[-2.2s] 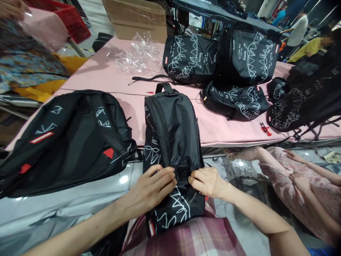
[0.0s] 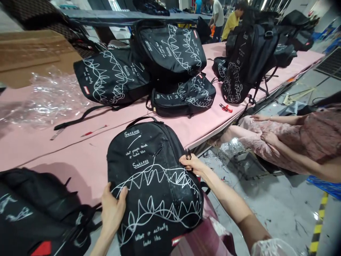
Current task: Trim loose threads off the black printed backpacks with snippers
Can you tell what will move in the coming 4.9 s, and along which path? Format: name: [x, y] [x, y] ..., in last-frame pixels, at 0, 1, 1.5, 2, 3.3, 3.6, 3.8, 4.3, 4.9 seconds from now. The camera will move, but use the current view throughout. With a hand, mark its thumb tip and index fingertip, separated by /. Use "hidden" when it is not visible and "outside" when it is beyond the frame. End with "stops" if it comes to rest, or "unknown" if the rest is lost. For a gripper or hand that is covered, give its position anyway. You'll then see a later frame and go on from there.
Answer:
black printed backpack: [155, 188] [107, 174] [49, 132] [43, 134] [39, 138] [64, 130] [89, 133] [73, 133] [63, 136]
small thread snippers: [188, 154] [185, 144] [173, 134] [181, 147] [164, 139] [164, 137] hidden hidden hidden
right hand: [181, 163]/[182, 164] [179, 142]/[175, 145] [169, 133]/[166, 130] [170, 149]/[169, 142] [151, 141]/[148, 143] [159, 148]/[151, 151] [140, 150]/[137, 152] [134, 142]/[136, 144] [127, 151]/[127, 149]

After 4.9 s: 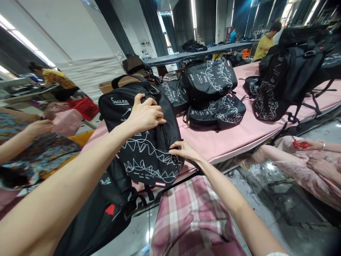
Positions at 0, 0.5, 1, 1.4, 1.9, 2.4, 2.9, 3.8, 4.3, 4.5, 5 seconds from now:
black printed backpack: [143, 135] [138, 136] [108, 172] [120, 169] [129, 169] [128, 176] [113, 190] [98, 207] [98, 204] [88, 210] [102, 196]
small thread snippers: hidden [199, 140] [186, 143] [162, 148] [163, 133] [169, 119] [161, 123] [135, 160] [125, 154] [119, 158] [135, 151]
left hand: [167, 117]/[159, 121] [161, 122]/[155, 125] [79, 179]/[34, 163] [83, 163]/[102, 148] [115, 143]/[127, 129] [109, 153]/[107, 132] [82, 155]/[97, 162] [79, 156]/[92, 165] [82, 161]/[94, 168] [45, 170]/[66, 178] [84, 171]/[87, 141]
right hand: [170, 152]/[169, 150] [192, 141]/[191, 139] unknown

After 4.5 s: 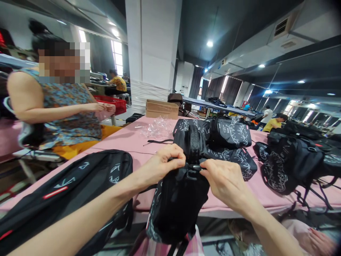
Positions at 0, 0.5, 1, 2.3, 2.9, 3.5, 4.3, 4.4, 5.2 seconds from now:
black printed backpack: [180, 193] [179, 188] [183, 194] [192, 169] [194, 170] [199, 178] [196, 179] [196, 180] [197, 173]
small thread snippers: [198, 168] [213, 168] [220, 161] [224, 144] [225, 156] [234, 144] [207, 135] [208, 136] [229, 164]
left hand: [183, 159]/[176, 166] [175, 166]/[175, 148] [203, 153]/[196, 158] [208, 143]/[204, 138] [191, 151]/[191, 142] [211, 165]/[214, 154] [209, 185]/[195, 184] [209, 187]/[196, 183] [214, 141]/[199, 142]
right hand: [202, 170]/[203, 172] [206, 170]/[206, 162] [213, 154]/[216, 158] [221, 144]/[221, 147] [220, 155]/[216, 146] [225, 145]/[219, 145] [201, 136]/[204, 143] [201, 136]/[203, 143] [217, 160]/[225, 171]

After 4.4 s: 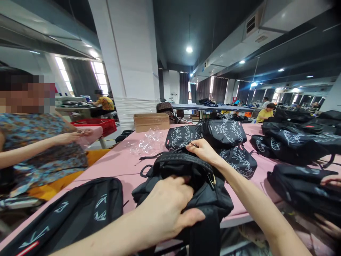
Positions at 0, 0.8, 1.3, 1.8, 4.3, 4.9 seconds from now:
black printed backpack: [184, 203] [184, 194] [181, 191] [178, 194] [185, 223] [184, 221]
small thread snippers: [193, 145] [219, 173] [212, 166] [215, 165] [214, 175] [218, 173]
left hand: [198, 210]/[184, 207] [199, 150]/[184, 154] [157, 170]/[150, 184] [176, 179]/[184, 172] [165, 188]/[164, 181] unknown
right hand: [186, 146]/[189, 153] [206, 172]/[217, 183] [201, 171]/[213, 173] [205, 171]/[209, 174] [209, 177]/[209, 175] [212, 173]/[213, 175]

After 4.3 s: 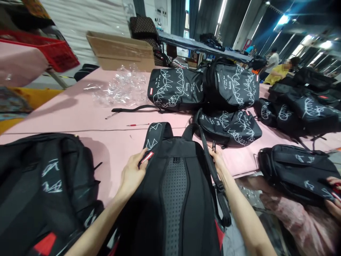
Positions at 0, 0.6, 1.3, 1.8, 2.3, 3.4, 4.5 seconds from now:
black printed backpack: [173, 199] [172, 196] [169, 201] [168, 204] [176, 205] [168, 215] [171, 213]
small thread snippers: [214, 146] [220, 145] [216, 148] [217, 148] [218, 147] [146, 207] [188, 156]
right hand: [208, 149]/[206, 145] [213, 144]/[212, 146] [212, 150]/[208, 150] [212, 150]/[207, 150] [212, 148]/[208, 149] [141, 211]/[144, 212] [185, 157]/[186, 161]

